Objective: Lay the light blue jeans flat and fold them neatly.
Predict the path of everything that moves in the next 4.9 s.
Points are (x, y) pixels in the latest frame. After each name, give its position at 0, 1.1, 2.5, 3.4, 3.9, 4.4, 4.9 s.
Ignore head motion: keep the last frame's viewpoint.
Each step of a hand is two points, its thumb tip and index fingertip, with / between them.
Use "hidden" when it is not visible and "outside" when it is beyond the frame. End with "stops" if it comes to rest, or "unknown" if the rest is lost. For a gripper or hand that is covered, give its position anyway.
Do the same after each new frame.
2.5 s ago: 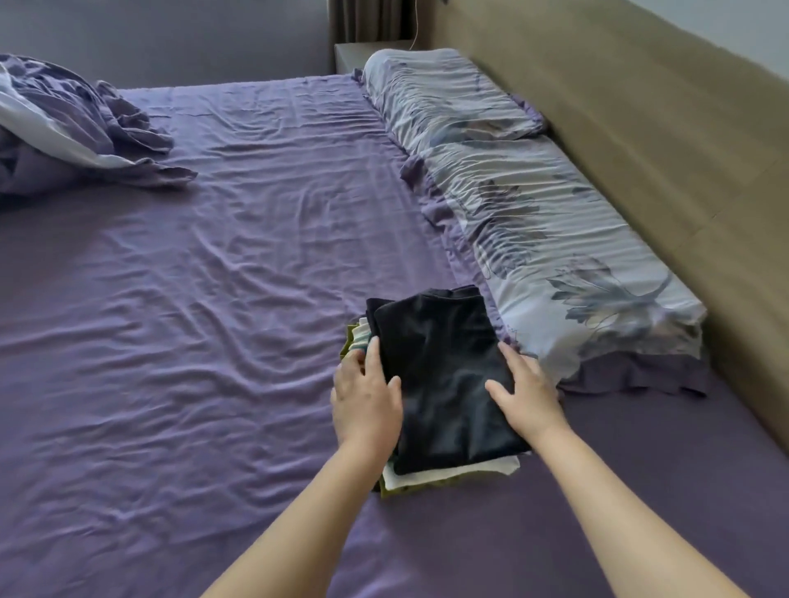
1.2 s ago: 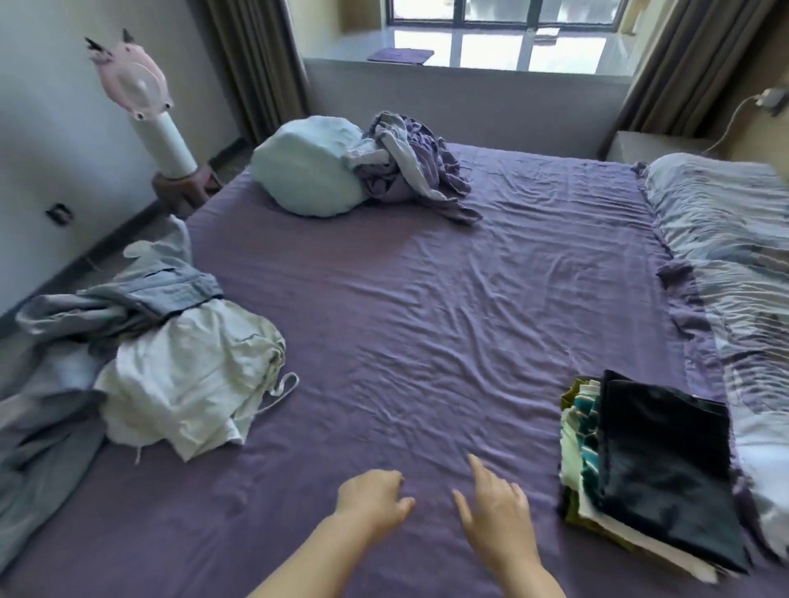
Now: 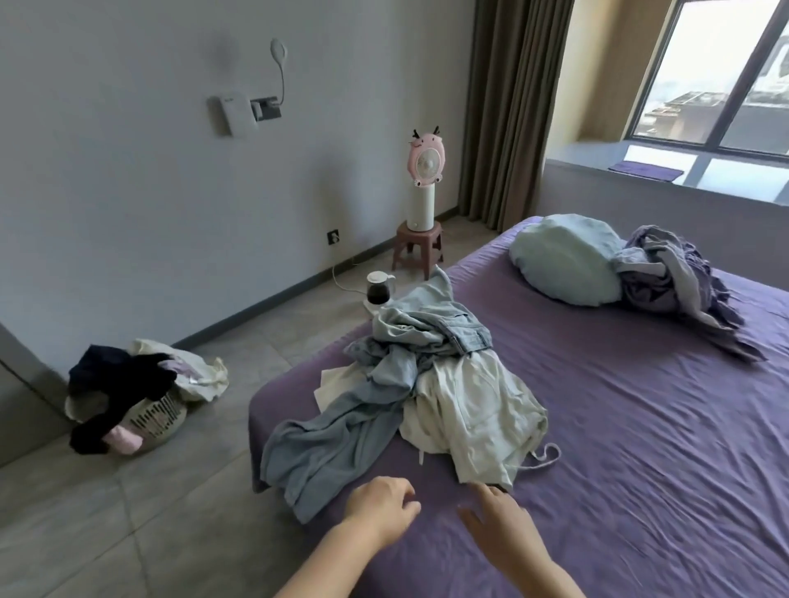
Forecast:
light blue jeans: (429, 323) (431, 318) (521, 284) (666, 409) (670, 497) (759, 511) outside
left hand: (420, 497)/(414, 486) (419, 317)/(422, 315) (531, 202)/(542, 193) (613, 320)/(603, 330) (643, 304)/(630, 301) outside outside
right hand: (456, 501)/(461, 480) (447, 331)/(455, 331) (583, 225)/(581, 217) outside outside outside unknown

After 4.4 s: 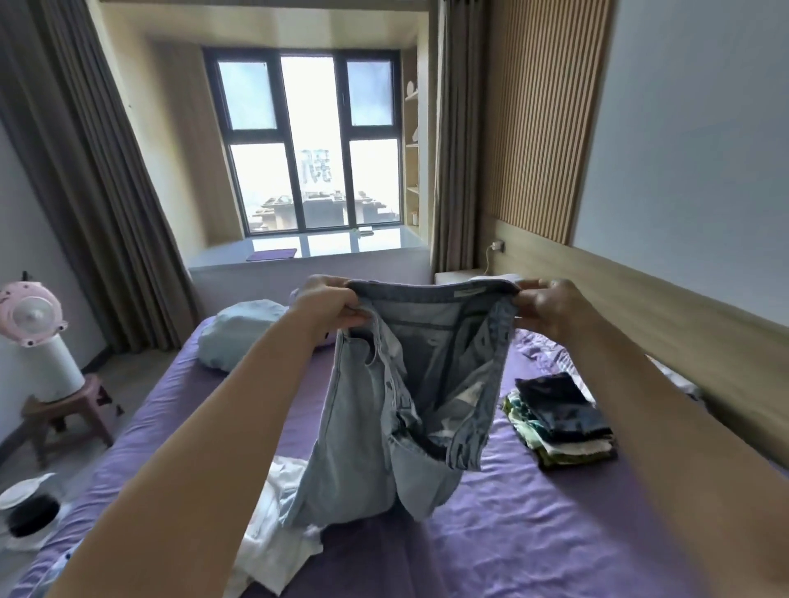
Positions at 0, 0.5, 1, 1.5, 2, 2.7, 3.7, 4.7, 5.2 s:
light blue jeans: (404, 401) (456, 356) (460, 377) (427, 425) (445, 485) (449, 509) (433, 521) (432, 530) (432, 531)
left hand: (356, 306)/(365, 293) (376, 210)/(367, 215) (360, 247)/(357, 256) (336, 332)/(342, 337) (353, 404)/(357, 407) (375, 461)/(378, 474) (410, 489)/(409, 490) (431, 525)/(430, 520) (428, 519)/(430, 518)
right hand: (513, 304)/(508, 292) (514, 247)/(511, 225) (533, 287)/(530, 281) (496, 350)/(487, 349) (526, 442)/(510, 425) (500, 440)/(499, 449) (456, 487)/(455, 470) (436, 522)/(443, 498) (426, 526)/(442, 502)

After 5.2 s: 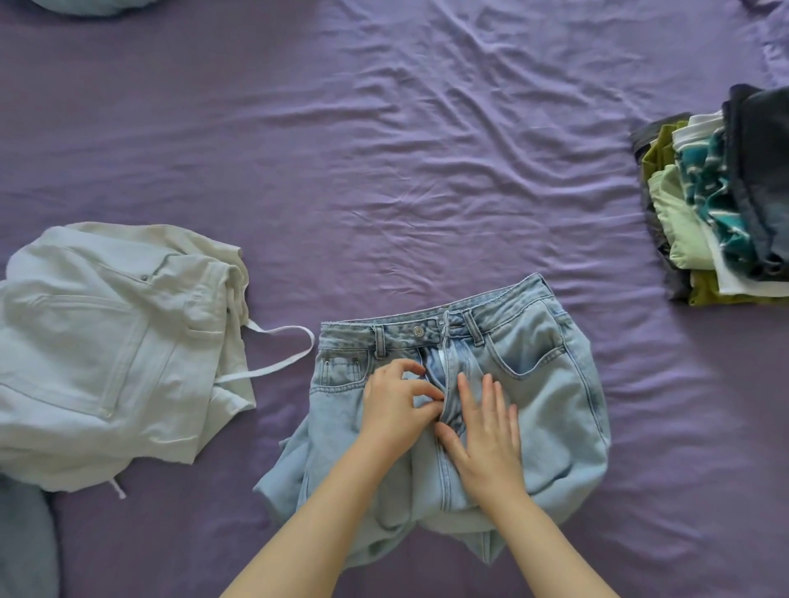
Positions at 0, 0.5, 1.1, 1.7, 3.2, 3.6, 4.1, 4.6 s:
light blue jeans: (444, 425) (443, 422) (449, 421) (451, 416) outside hidden hidden outside
left hand: (440, 398)/(443, 395) (434, 353)/(436, 348) (427, 330)/(431, 328) (421, 335)/(410, 309) outside/(745, 488) unknown
right hand: (434, 418)/(471, 372) (429, 434)/(449, 382) (424, 399)/(446, 368) (446, 324)/(444, 289) outside/(758, 452) unknown

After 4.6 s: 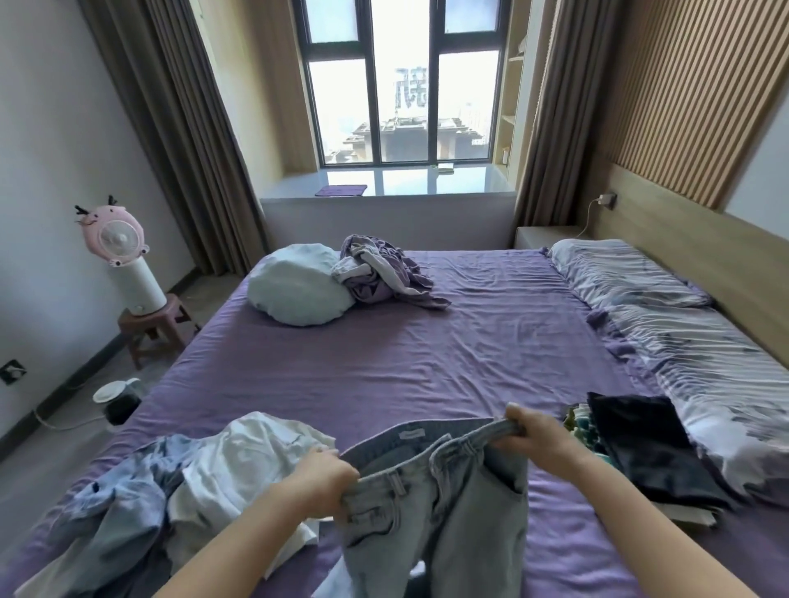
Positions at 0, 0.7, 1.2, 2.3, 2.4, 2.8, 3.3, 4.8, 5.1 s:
light blue jeans: (438, 518) (438, 446) (458, 372) (472, 293) (465, 294) (449, 335) (431, 352) (455, 323) (440, 356)
left hand: (347, 501)/(346, 484) (349, 344)/(354, 325) (347, 225)/(351, 215) (379, 179)/(363, 187) (402, 184)/(376, 192) (444, 243)/(439, 251) (452, 270)/(431, 242) (409, 190)/(400, 189) (443, 210)/(447, 183)
right hand: (494, 446)/(512, 436) (518, 366)/(529, 361) (572, 234)/(574, 229) (574, 170)/(590, 174) (543, 183)/(558, 179) (445, 266)/(456, 250) (450, 302)/(440, 244) (482, 285)/(489, 264) (432, 304)/(437, 279)

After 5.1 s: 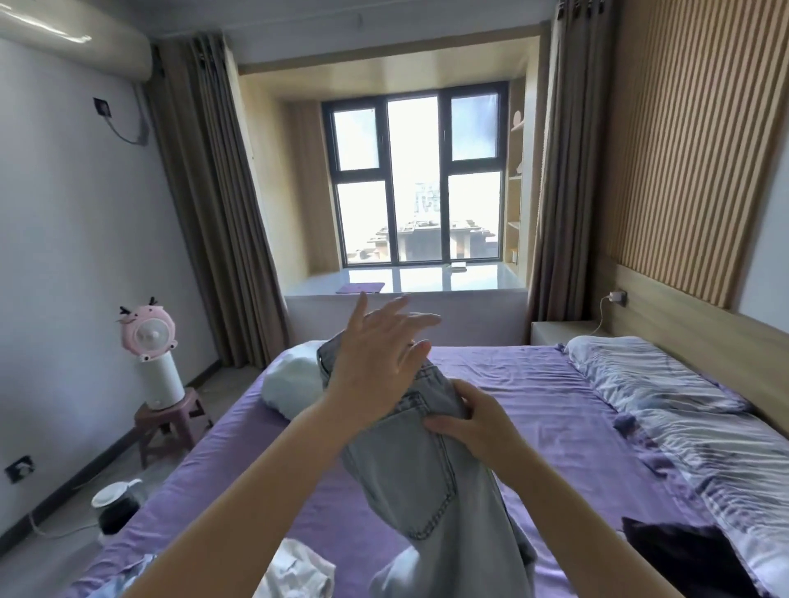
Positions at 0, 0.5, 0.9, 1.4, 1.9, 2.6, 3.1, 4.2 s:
light blue jeans: (432, 481) (409, 512) (399, 488) (415, 557) (436, 597) (381, 567) (359, 532) outside
left hand: (427, 337)/(432, 312) (435, 359)/(387, 385) (409, 330)/(354, 355) (413, 466)/(381, 443) (458, 522)/(438, 522) (347, 442)/(310, 446) (298, 455)/(253, 432) outside
right hand: (424, 422)/(428, 397) (443, 519)/(441, 485) (460, 509)/(453, 512) (446, 455)/(455, 461) (468, 497)/(481, 515) (466, 450)/(473, 452) (456, 439)/(451, 445) outside

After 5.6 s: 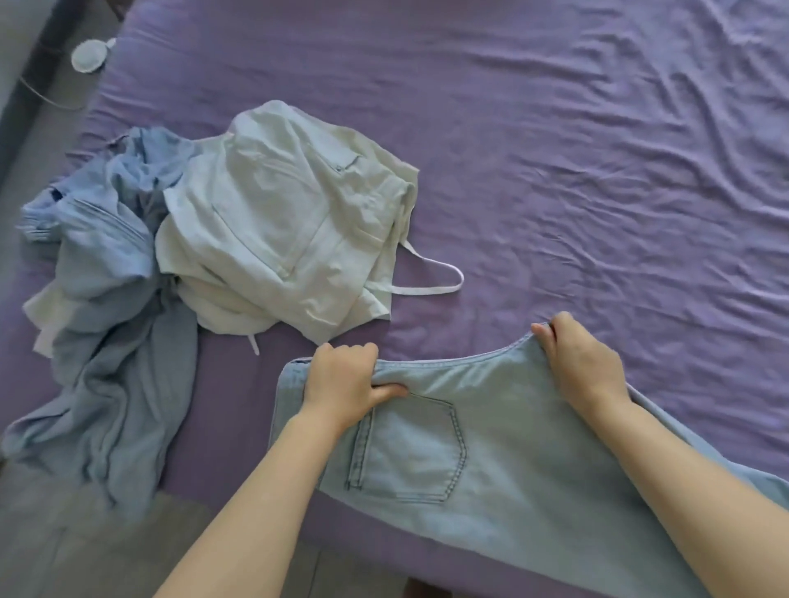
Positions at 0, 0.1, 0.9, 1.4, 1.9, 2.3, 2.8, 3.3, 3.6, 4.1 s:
light blue jeans: (518, 456) (517, 451) (573, 485) (660, 501) (678, 483) (736, 504) (674, 494) (680, 486) (685, 492) (640, 479)
left hand: (407, 392)/(362, 373) (406, 384)/(370, 359) (602, 460)/(623, 431) (768, 436)/(760, 436) outside outside outside (762, 441)/(750, 422) (752, 404)/(748, 370) outside
right hand: (538, 324)/(559, 341) (538, 319)/(557, 332) (667, 489)/(683, 471) outside outside outside outside outside outside outside

